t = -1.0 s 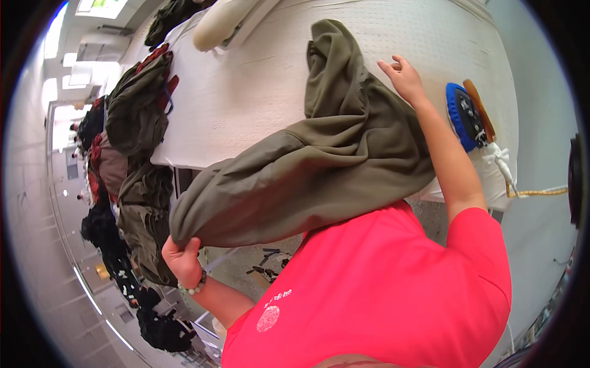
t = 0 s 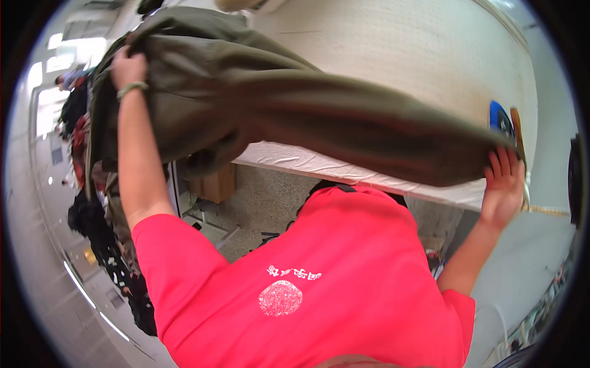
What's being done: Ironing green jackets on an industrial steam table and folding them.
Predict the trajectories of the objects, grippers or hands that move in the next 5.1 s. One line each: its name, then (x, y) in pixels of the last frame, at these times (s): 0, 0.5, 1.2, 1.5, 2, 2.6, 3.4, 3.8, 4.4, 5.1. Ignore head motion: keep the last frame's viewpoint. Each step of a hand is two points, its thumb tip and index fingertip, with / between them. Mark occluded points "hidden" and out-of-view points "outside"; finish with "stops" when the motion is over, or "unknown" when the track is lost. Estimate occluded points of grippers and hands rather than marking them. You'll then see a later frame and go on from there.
olive green jacket: (230, 101) (228, 93) (180, 104) (177, 87) (290, 69) (293, 61) (303, 75) (302, 75) (301, 65) (306, 73)
left hand: (133, 51)/(121, 50) (300, 69)/(297, 57) (126, 91)/(126, 95) (124, 40)/(123, 47) (326, 17)/(313, 15) (273, 77)/(277, 79) (286, 92)/(288, 92) (286, 92)/(288, 94) (310, 94)/(308, 90) (352, 105)/(357, 102)
right hand: (516, 165)/(508, 146) (468, 141)/(477, 140) (470, 99)/(469, 72) (484, 136)/(491, 112) (462, 154)/(466, 152) (487, 121)/(484, 112) (453, 169)/(458, 160) (452, 167)/(457, 157) (441, 150)/(451, 137) (423, 141)/(424, 132)

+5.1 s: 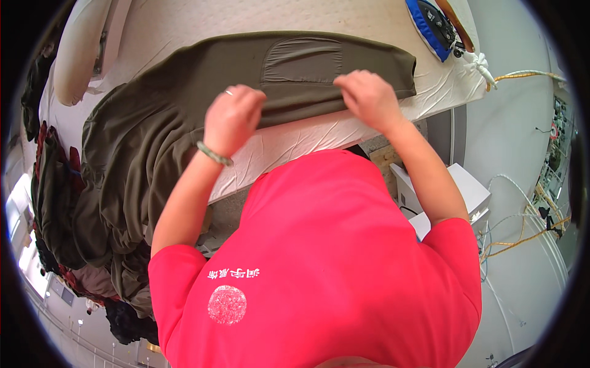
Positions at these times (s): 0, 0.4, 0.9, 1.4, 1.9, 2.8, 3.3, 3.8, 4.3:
olive green jacket: (184, 101) (184, 109) (177, 108) (172, 110) (181, 108) (195, 97) (194, 89) (168, 106) (168, 106)
left hand: (252, 96)/(256, 90) (258, 106)/(264, 99) (234, 126)/(232, 123) (187, 138)/(191, 133) (202, 131)/(204, 141) (279, 84)/(274, 57) (357, 78)/(359, 52) (354, 107)/(354, 83) (231, 118)/(201, 111)
right hand: (353, 83)/(349, 73) (346, 89)/(340, 87) (332, 110)/(341, 102) (254, 97)/(238, 84) (227, 111)/(215, 94) (410, 75)/(413, 63) (387, 80)/(391, 57) (400, 88)/(408, 67) (378, 107)/(379, 77)

